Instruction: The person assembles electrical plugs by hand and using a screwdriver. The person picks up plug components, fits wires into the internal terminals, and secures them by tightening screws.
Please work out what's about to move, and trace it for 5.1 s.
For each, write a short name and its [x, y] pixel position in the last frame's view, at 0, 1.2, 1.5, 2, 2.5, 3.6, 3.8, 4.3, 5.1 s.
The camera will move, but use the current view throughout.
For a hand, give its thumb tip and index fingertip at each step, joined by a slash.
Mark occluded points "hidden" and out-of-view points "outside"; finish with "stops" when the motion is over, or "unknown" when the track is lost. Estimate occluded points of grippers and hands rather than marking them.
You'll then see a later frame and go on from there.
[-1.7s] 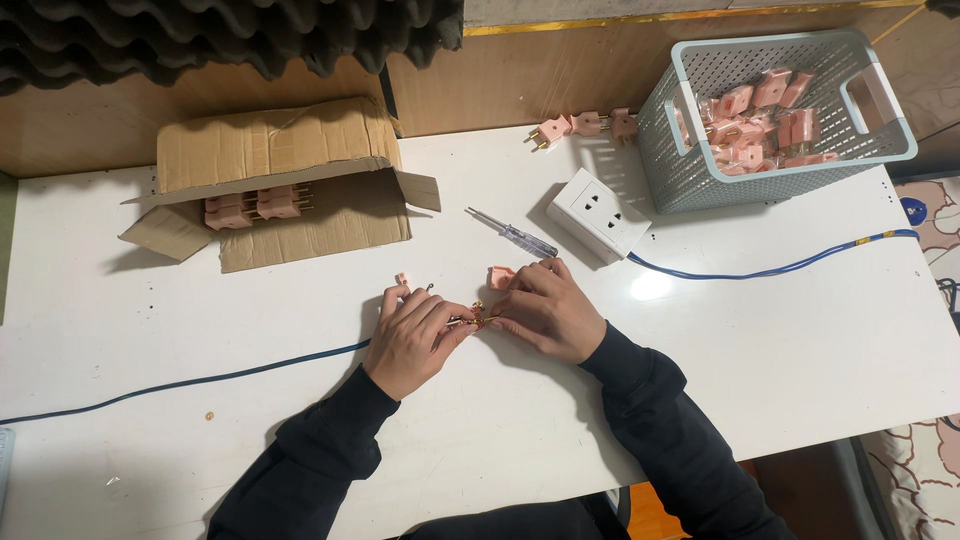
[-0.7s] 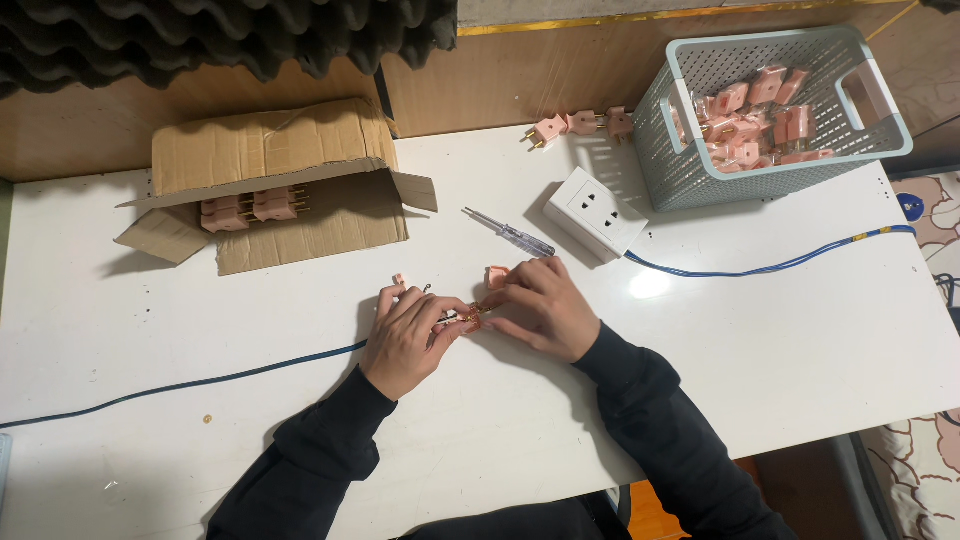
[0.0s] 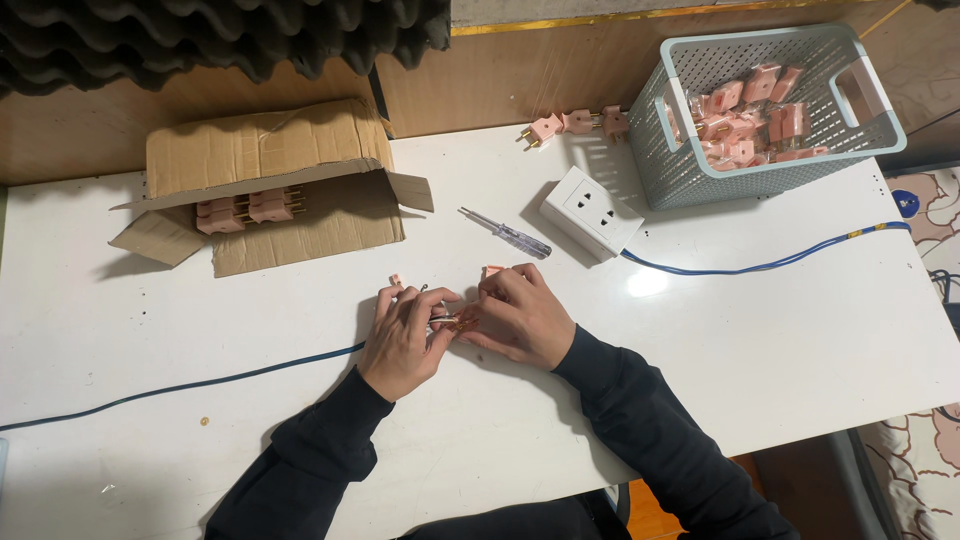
left hand: [453, 325]/[454, 297] [441, 317]/[450, 298] [451, 324]/[460, 305] [459, 330]/[465, 311] [465, 336]/[477, 325] [468, 326]/[465, 322] [466, 324]/[463, 320] [466, 323]/[466, 317] [467, 329]/[465, 325]
right hand: [464, 337]/[473, 311] [488, 331]/[498, 309] [475, 326]/[478, 312] [473, 329]/[478, 320] [478, 335]/[485, 328] [477, 328]/[479, 318] [484, 323]/[483, 306] stops

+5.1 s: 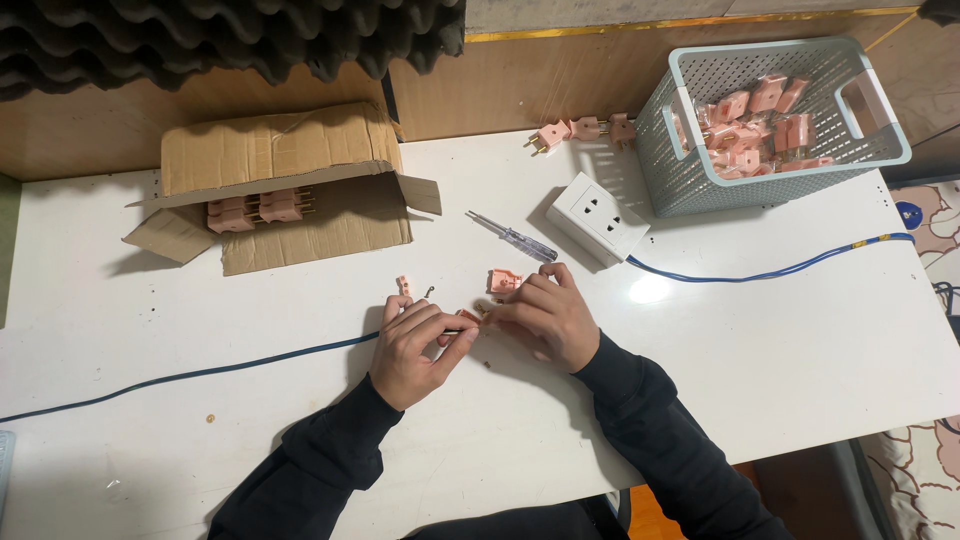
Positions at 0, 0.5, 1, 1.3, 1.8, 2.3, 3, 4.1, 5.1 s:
left hand: [474, 331]/[472, 328] [472, 329]/[471, 327] [474, 334]/[473, 330] [473, 332]/[472, 331] [465, 320]/[462, 305] [468, 317]/[472, 315] [472, 321]/[470, 317] [442, 304]/[458, 290] [391, 244]/[386, 244]
right hand: [491, 324]/[490, 315] [500, 316]/[496, 308] [491, 324]/[489, 319] [492, 326]/[494, 318] [492, 326]/[487, 317] [488, 325]/[487, 313] [488, 324]/[497, 322] [502, 299]/[505, 287] [516, 306]/[513, 297]

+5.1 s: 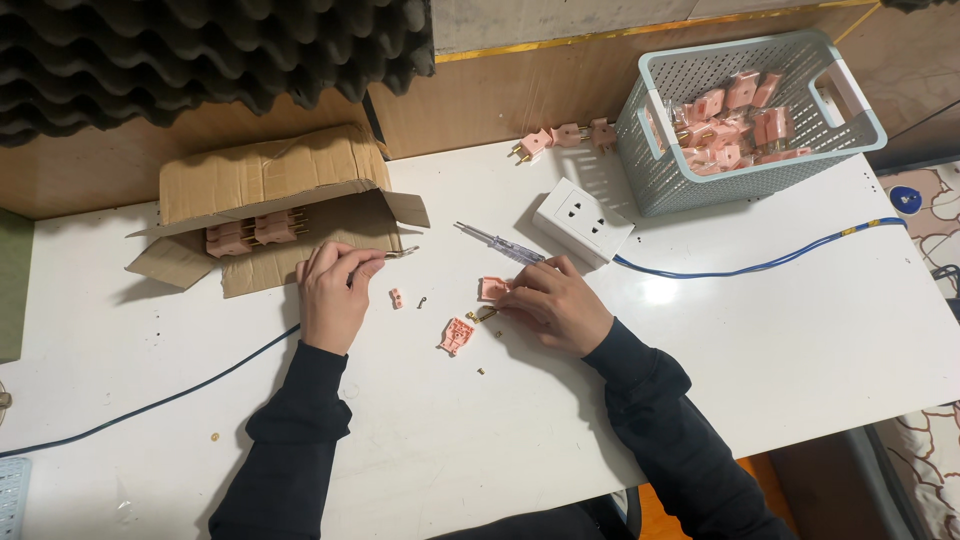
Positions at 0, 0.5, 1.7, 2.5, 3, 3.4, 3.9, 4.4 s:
left hand: [380, 258]/[376, 258] [435, 310]/[431, 292] [460, 298]/[460, 295] [469, 324]/[468, 319] [468, 350]/[464, 324] [462, 349]/[463, 327] [462, 347]/[461, 327] [473, 343]/[469, 326]
right hand: [504, 311]/[502, 302] [487, 316]/[491, 306] [484, 306]/[488, 298] [483, 322]/[481, 316] [481, 328]/[477, 324] [482, 326]/[483, 322] [484, 325]/[482, 315] [507, 312]/[505, 304]

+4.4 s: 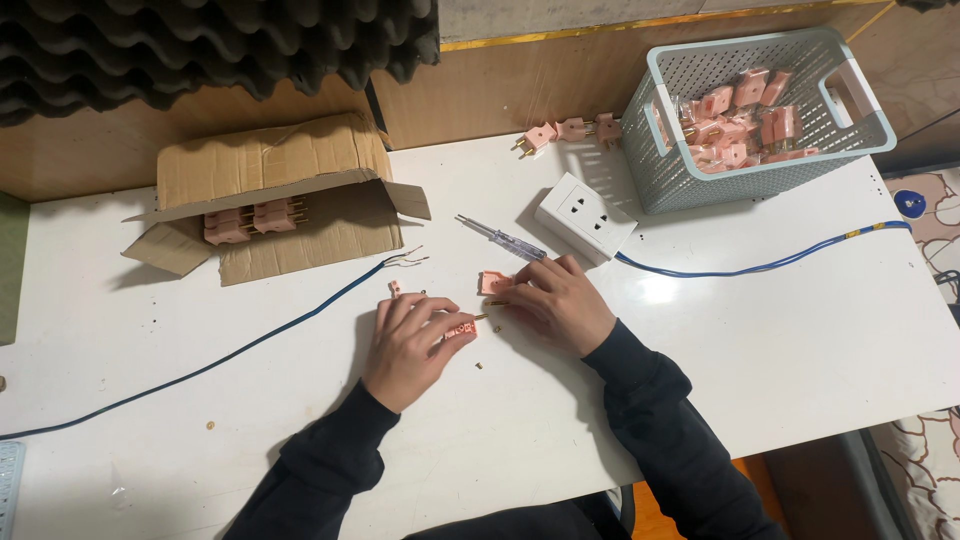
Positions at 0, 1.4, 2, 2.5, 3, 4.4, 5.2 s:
tiny terminal screw: [478, 364] [478, 364] [478, 364] [478, 364] hidden [480, 344] hidden
left hand: [472, 338]/[468, 320] [472, 326]/[469, 320] [464, 340]/[462, 329] [461, 337]/[462, 330] [459, 337]/[454, 329] [473, 339]/[475, 344] [462, 340]/[457, 305]
right hand: [507, 308]/[505, 300] [487, 323]/[485, 318] [482, 334]/[480, 329] [491, 326]/[484, 328] [477, 360]/[475, 357] [484, 346]/[482, 343] [473, 328]/[479, 323]

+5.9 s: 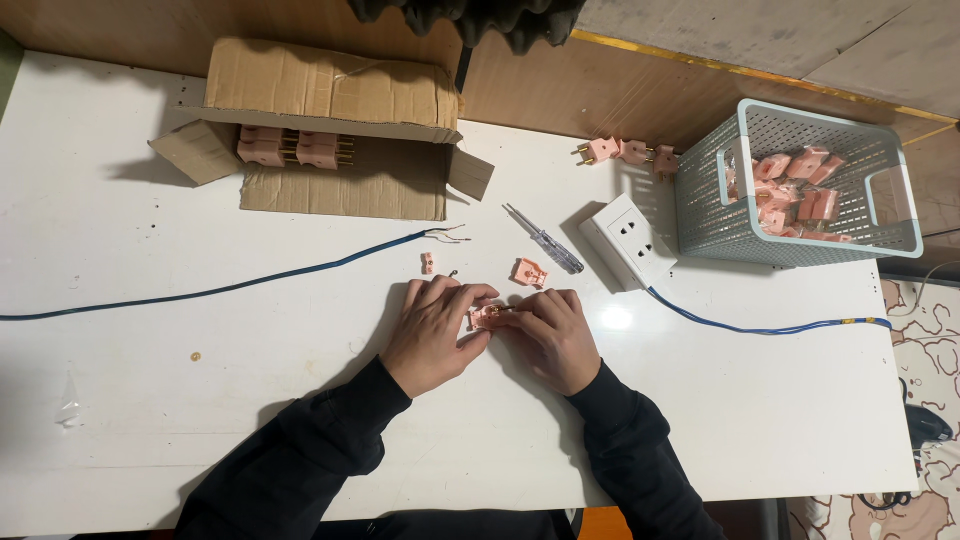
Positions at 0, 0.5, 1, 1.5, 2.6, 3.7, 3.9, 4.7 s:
clear-handled screwdriver: [545, 240] [545, 240] [545, 240] [545, 240] [545, 240] [569, 286] [555, 303] [536, 312]
left hand: [485, 333]/[493, 297] [485, 335]/[493, 299] [485, 336]/[491, 300] [430, 280]/[432, 257] [499, 330]/[502, 306] [496, 329]/[492, 298] stops
right hand: [501, 328]/[497, 321] [498, 327]/[504, 317] [497, 332]/[511, 314] [524, 320]/[526, 300] [555, 280]/[569, 254] [612, 281]/[593, 265] [578, 305]/[564, 292] [535, 318]/[547, 287]

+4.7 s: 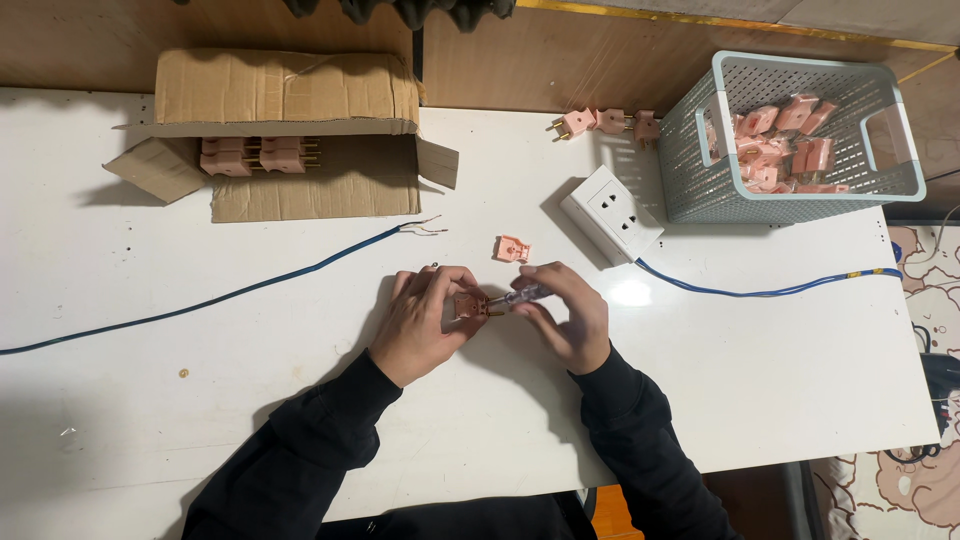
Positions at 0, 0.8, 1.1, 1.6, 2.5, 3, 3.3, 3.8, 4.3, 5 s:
clear-handled screwdriver: [516, 299] [500, 302] [500, 302] [503, 299] [506, 304] [507, 306] [506, 305] [508, 305] [512, 304] [544, 234]
right hand: [514, 305]/[523, 272] [504, 303]/[506, 282] [504, 301]/[495, 285] [509, 299]/[504, 287] [516, 307]/[507, 281] [507, 310]/[505, 282] [498, 308]/[501, 279] [512, 305]/[501, 280] [509, 304]/[512, 283] [555, 256]/[556, 236]

